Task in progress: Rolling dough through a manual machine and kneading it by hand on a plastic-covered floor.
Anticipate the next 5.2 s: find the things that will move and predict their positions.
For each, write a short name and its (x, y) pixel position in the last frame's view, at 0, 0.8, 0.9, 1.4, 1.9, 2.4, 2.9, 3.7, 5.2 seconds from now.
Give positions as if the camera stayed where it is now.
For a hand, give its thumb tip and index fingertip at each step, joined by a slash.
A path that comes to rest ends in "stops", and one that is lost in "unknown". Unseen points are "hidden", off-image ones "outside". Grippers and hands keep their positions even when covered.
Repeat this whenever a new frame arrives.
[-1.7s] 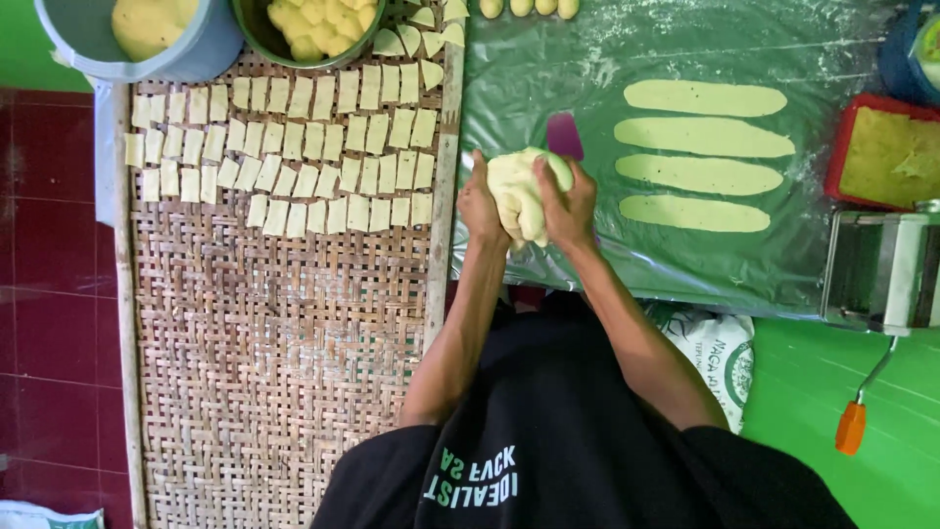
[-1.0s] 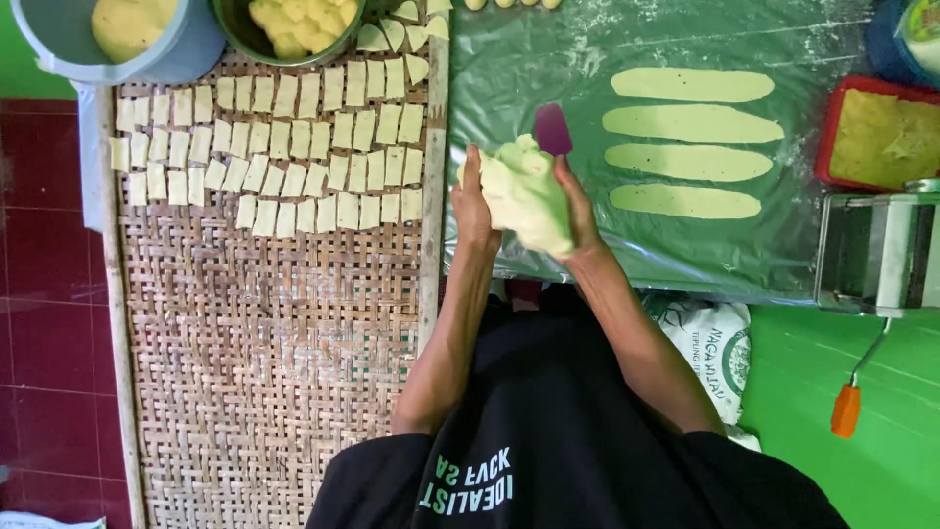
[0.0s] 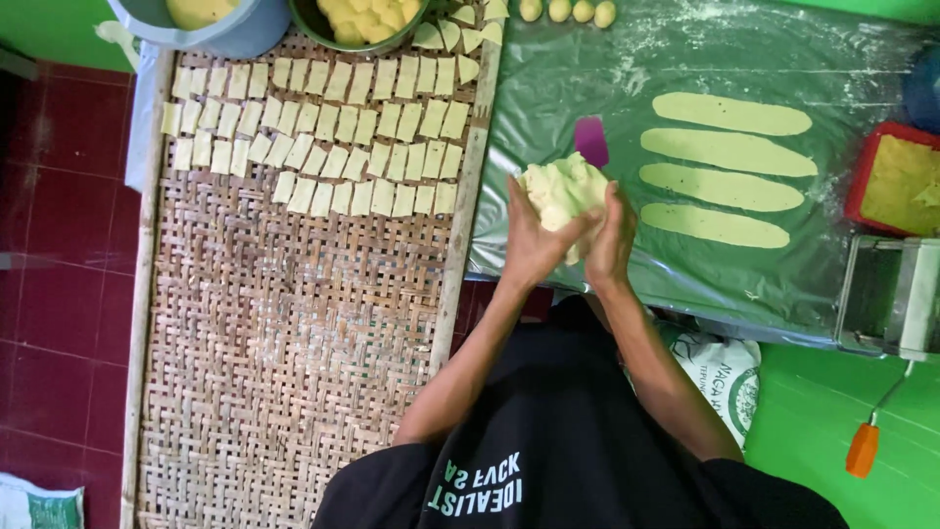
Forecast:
large pale dough lump: (564, 197) (552, 228) (549, 226) (563, 227) (545, 222) (572, 214) (560, 215) (547, 220) (608, 232)
left hand: (604, 218)/(515, 175) (536, 219)/(532, 198) (530, 204)/(518, 199) (578, 214)/(550, 193) (505, 181)/(513, 195) (542, 179)/(537, 197) (602, 240)/(508, 197) (553, 187)/(536, 188) (578, 279)/(595, 236)
right hand: (601, 182)/(581, 179) (544, 205)/(562, 187) (553, 191)/(563, 191) (598, 173)/(594, 201) (565, 200)/(586, 170) (558, 236)/(573, 194) (550, 247)/(559, 206) (583, 255)/(588, 187) (615, 206)/(613, 184)

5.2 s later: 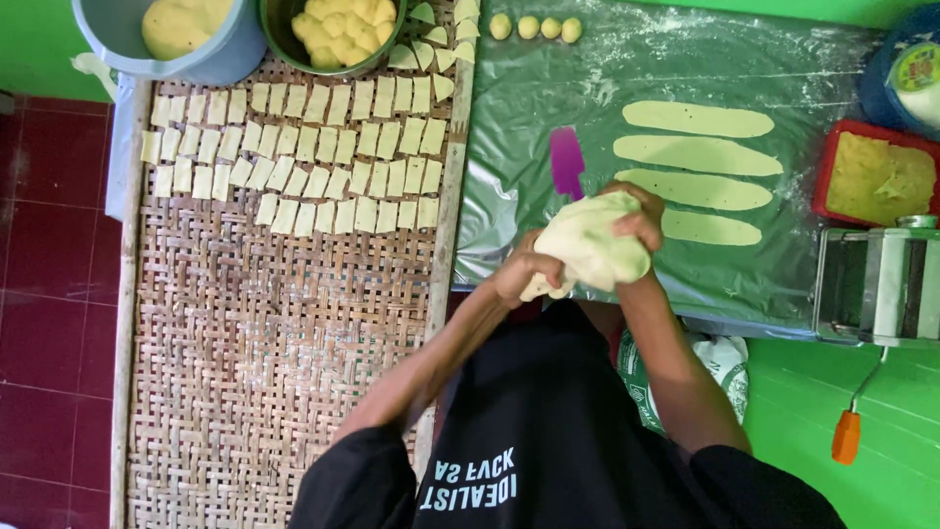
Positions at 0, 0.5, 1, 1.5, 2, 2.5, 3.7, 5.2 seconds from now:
large pale dough lump: (592, 244) (581, 236) (594, 233) (562, 245) (558, 246) (553, 243) (552, 238) (561, 249)
left hand: (566, 290)/(580, 248) (563, 276)/(563, 236) (586, 257)/(565, 208) (569, 231)/(551, 190) (517, 223)/(512, 220) (513, 213)/(519, 216) (532, 217)/(537, 234) (546, 217)/(545, 238)
right hand: (598, 219)/(595, 199) (622, 227)/(590, 171) (582, 242)/(603, 181) (596, 243)/(580, 213) (603, 221)/(575, 200) (540, 263)/(570, 198) (564, 207)/(604, 176) (575, 188)/(563, 207)

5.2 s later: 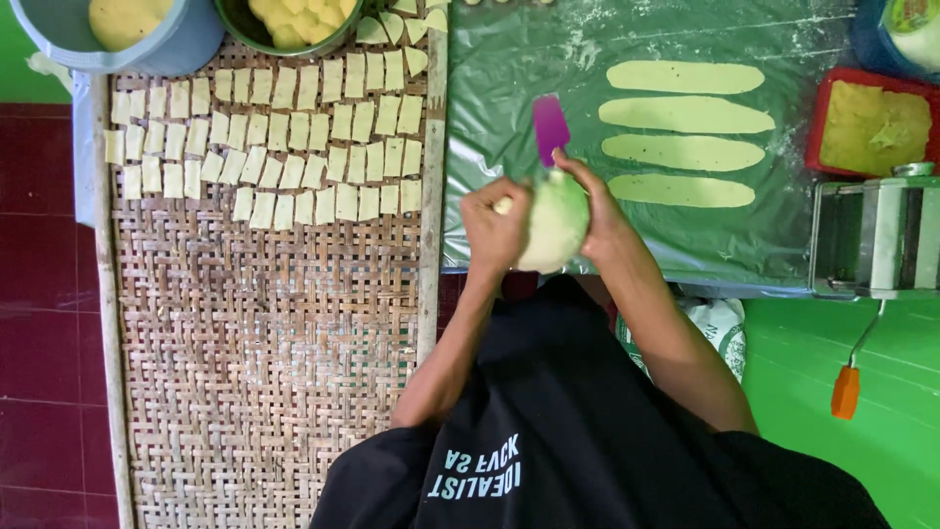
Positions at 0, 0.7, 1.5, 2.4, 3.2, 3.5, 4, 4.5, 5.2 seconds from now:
large pale dough lump: (548, 222) (524, 229) (531, 196) (523, 225) (565, 223) (573, 212) (568, 215) (574, 234) (527, 247)
left hand: (529, 190)/(529, 213) (481, 175)/(502, 199) (538, 194)/(513, 187) (549, 226)/(524, 218) (581, 284)/(529, 178) (586, 264)/(557, 217) (566, 276)/(548, 210) (591, 296)/(567, 300) (526, 296)/(532, 273)
right hand: (558, 155)/(547, 176) (510, 269)/(521, 194) (505, 229)/(546, 183) (581, 249)/(601, 141) (605, 163)/(576, 177) (628, 153)/(591, 173) (629, 146)/(613, 177) (625, 152)/(596, 188) (526, 246)/(520, 178)

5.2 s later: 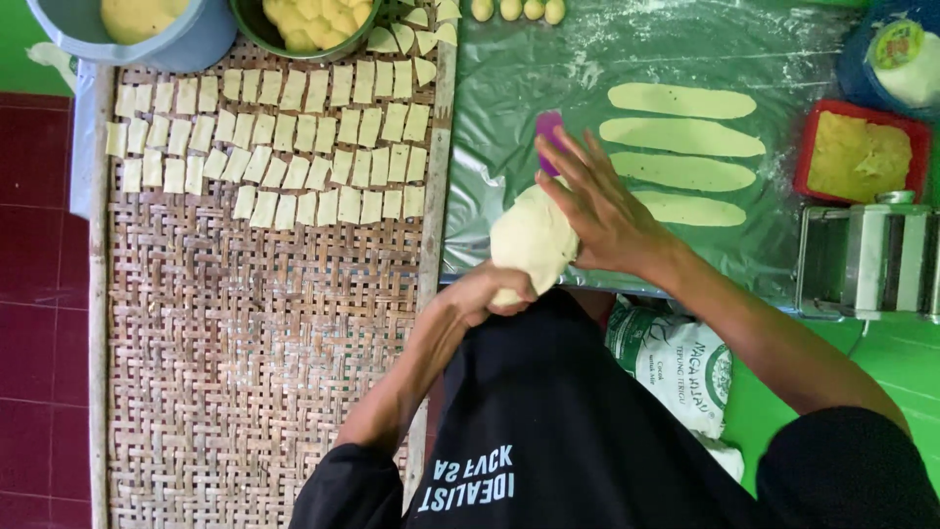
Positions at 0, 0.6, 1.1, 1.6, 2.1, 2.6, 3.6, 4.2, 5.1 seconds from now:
large pale dough lump: (533, 242) (562, 216) (544, 227) (525, 226) (528, 216) (529, 210) (521, 208) (527, 200) (497, 187)
left hand: (527, 292)/(534, 270) (570, 259)/(548, 247) (528, 264)/(532, 238) (516, 207)/(514, 211) (522, 184)/(515, 194) (484, 166)/(503, 191) (510, 175)/(497, 180) (525, 165)/(506, 139) (472, 183)/(463, 158)
right hand: (533, 242)/(536, 171) (542, 211)/(581, 167) (611, 254)/(560, 173) (546, 188)/(538, 179) (578, 182)/(563, 186) (532, 188)/(543, 181) (572, 179)/(544, 172) (525, 171)/(536, 173) (494, 137)/(495, 151)

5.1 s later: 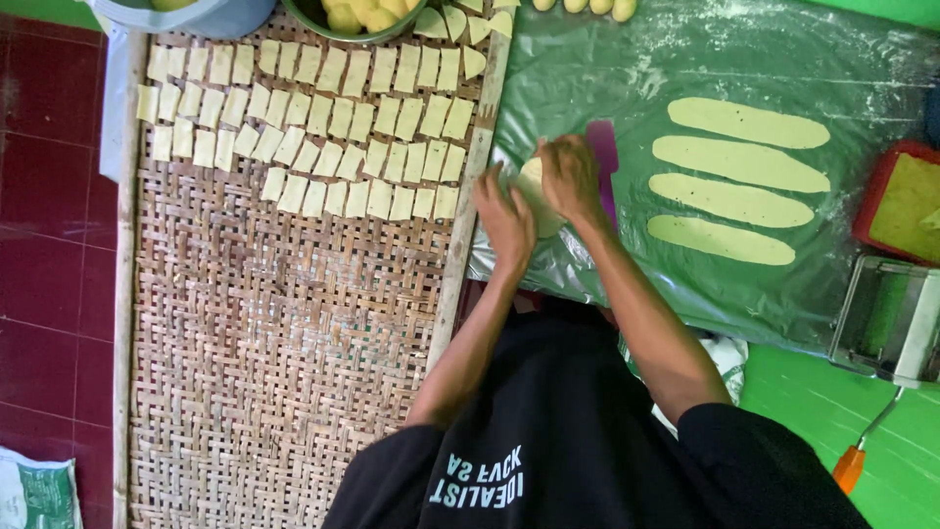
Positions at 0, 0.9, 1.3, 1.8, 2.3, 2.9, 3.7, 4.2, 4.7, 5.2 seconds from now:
large pale dough lump: (539, 195) (528, 173) (543, 193) (542, 182) (551, 186) (533, 166) (554, 181) (548, 172) (544, 173) (526, 178)
purple plastic spatula: (605, 169) (605, 169) (605, 169) (605, 169) (605, 169) (605, 169) (605, 169) (605, 169) (594, 171) (584, 167)
left hand: (513, 190)/(505, 164) (522, 177)/(503, 146) (534, 170)/(542, 147) (532, 179)/(534, 141) (540, 179)/(533, 142) (535, 194)/(518, 153) (557, 192)/(526, 156) (553, 202)/(558, 165) (549, 207)/(556, 188) (562, 247)/(570, 238)
right hand: (540, 144)/(538, 157) (531, 100)/(540, 76) (579, 145)/(576, 128) (532, 163)/(546, 124) (547, 159)/(555, 131) (518, 155)/(513, 118) (566, 179)/(573, 149) (556, 210)/(564, 172) (606, 229)/(608, 215) (589, 204)/(598, 185)

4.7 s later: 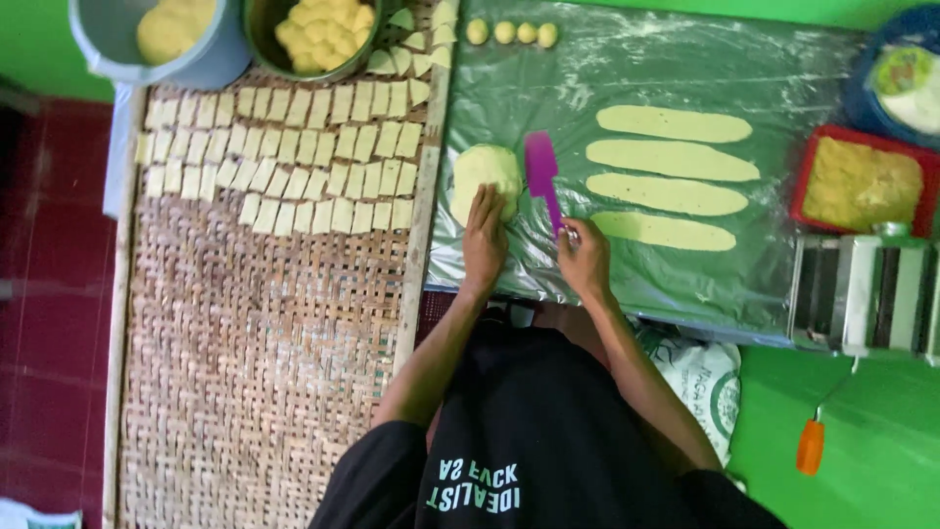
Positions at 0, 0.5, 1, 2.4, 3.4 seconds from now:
purple plastic spatula: (545, 181) (539, 180) (617, 240) (650, 250) (652, 256)
left hand: (501, 215)/(505, 198) (512, 251)/(517, 242) (562, 249)/(561, 246) (676, 242)/(667, 253) (675, 250)/(667, 258)
right hand: (560, 234)/(561, 221) (545, 212)/(551, 193) (602, 265)/(602, 268) (669, 293)/(667, 292) (664, 291)/(668, 295)

